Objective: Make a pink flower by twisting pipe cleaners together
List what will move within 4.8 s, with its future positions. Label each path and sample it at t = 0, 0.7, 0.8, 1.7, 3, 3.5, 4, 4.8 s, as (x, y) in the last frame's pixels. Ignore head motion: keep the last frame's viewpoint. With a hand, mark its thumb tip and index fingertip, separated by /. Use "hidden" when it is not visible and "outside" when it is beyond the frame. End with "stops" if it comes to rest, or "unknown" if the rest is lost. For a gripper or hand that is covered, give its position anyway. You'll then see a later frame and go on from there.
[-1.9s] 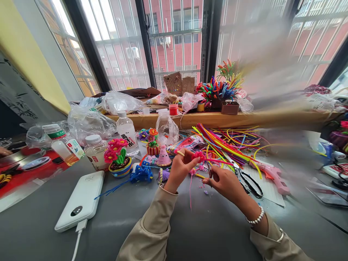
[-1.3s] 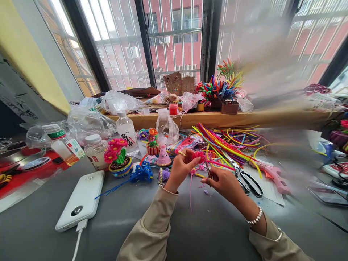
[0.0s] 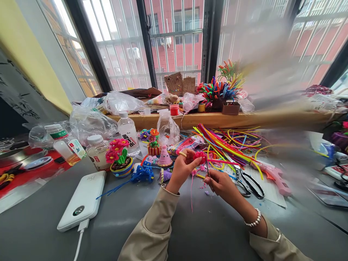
pink pipe cleaner flower: (201, 157) (200, 157) (201, 158) (189, 151) (199, 159) stops
small silver scissors: (208, 170) (207, 170) (208, 171) (231, 161) (207, 177) stops
left hand: (202, 159)/(195, 157) (203, 159)/(196, 157) (202, 159)/(196, 157) (193, 152)/(190, 149) (203, 159)/(193, 162) stops
right hand: (202, 176)/(211, 186) (206, 178)/(208, 186) (204, 177)/(209, 186) (239, 174)/(219, 176) (208, 181)/(203, 194) (206, 182)/(205, 192) (205, 181)/(208, 192) (205, 184)/(209, 193)

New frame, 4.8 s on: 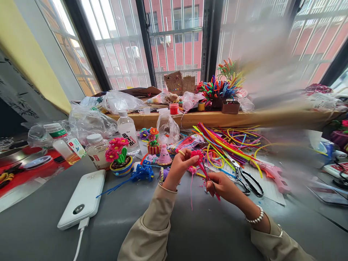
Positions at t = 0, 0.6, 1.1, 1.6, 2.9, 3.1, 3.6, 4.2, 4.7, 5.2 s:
pink pipe cleaner flower: (197, 157) (196, 155) (204, 162) (203, 161) (202, 161) (202, 161) (201, 158) (200, 160) stops
small silver scissors: (207, 175) (208, 173) (224, 159) (220, 160) (209, 172) stops
left hand: (201, 157)/(192, 158) (199, 156)/(192, 156) (207, 164)/(203, 162) (206, 162)/(201, 161) (203, 162)/(196, 163) (204, 161)/(196, 162) (203, 159)/(196, 160) (203, 160)/(198, 162) stops
right hand: (204, 183)/(209, 191) (211, 184)/(211, 190) (211, 167)/(210, 169) (208, 170)/(209, 173) (209, 179)/(206, 190) (207, 179)/(207, 190) (207, 178)/(211, 189) (210, 184)/(210, 189) (209, 183)/(215, 190) (207, 183)/(217, 192)

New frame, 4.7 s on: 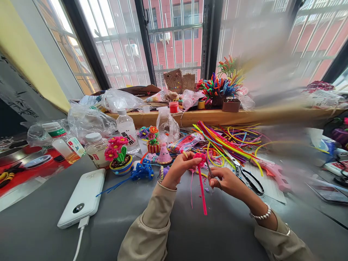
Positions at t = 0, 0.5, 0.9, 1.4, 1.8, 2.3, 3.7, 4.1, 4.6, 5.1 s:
small silver scissors: (210, 172) (211, 172) (213, 172) (211, 173) (210, 172) (210, 172) (216, 171) (214, 175) (216, 179) (211, 179)
right hand: (209, 182)/(215, 188) (207, 182)/(217, 190) (209, 178)/(218, 189) (212, 181)/(214, 186) (210, 181)/(211, 187) (210, 179)/(217, 185) (206, 173)/(216, 182) (204, 182)/(217, 187) (210, 188)/(221, 190) (212, 169)/(214, 172)

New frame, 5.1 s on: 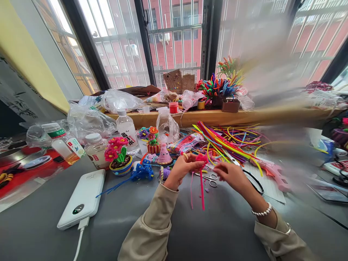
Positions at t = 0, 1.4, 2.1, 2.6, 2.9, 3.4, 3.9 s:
pink pipe cleaner flower: (201, 160) (206, 163) (207, 163) (205, 162) (206, 162) stops
right hand: (212, 169)/(214, 172) (211, 172)/(207, 168) (212, 171)/(206, 169) (212, 166)/(210, 165) (211, 164)/(208, 167) (212, 165)/(211, 170) (212, 164)/(211, 164)

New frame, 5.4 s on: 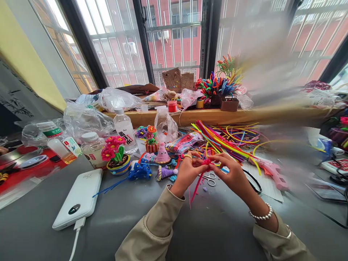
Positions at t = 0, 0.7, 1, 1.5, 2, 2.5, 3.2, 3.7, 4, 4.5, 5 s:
left hand: (211, 166)/(200, 158) (213, 170)/(202, 161) (211, 169)/(200, 162) (213, 170)/(201, 161) (213, 170)/(200, 163) (208, 162)/(196, 158) (210, 165)/(207, 162) (212, 167)/(209, 165) (211, 166)/(209, 166) (208, 165)/(209, 164) (210, 165)/(207, 168)
right hand: (211, 165)/(208, 159) (212, 168)/(210, 169) (211, 167)/(210, 168) (213, 168)/(212, 169) (212, 169)/(212, 171) (213, 163)/(211, 162) (211, 165)/(210, 166) (211, 165)/(210, 169) (211, 164)/(211, 170) (209, 163)/(208, 168) (210, 162)/(208, 164)

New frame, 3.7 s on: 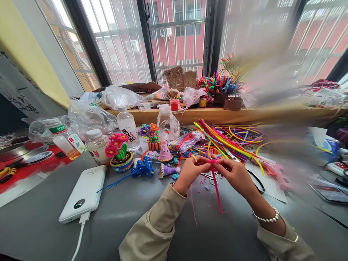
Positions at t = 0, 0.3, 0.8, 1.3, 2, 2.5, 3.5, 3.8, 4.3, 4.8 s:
left hand: (214, 165)/(211, 164) (214, 165)/(211, 165) (211, 164)/(211, 163) (212, 164)/(210, 167) (213, 164)/(211, 166) (210, 159)/(210, 167) (210, 163)/(208, 169) (210, 164)/(207, 170) (211, 164)/(209, 168) (216, 165)/(212, 161)
right hand: (213, 163)/(212, 167) (214, 162)/(214, 168) (212, 161)/(211, 167) (213, 160)/(210, 163) (214, 161)/(211, 163) (216, 159)/(213, 159) (212, 162)/(209, 164) (212, 163)/(210, 166) (212, 161)/(210, 164) (218, 158)/(215, 163)

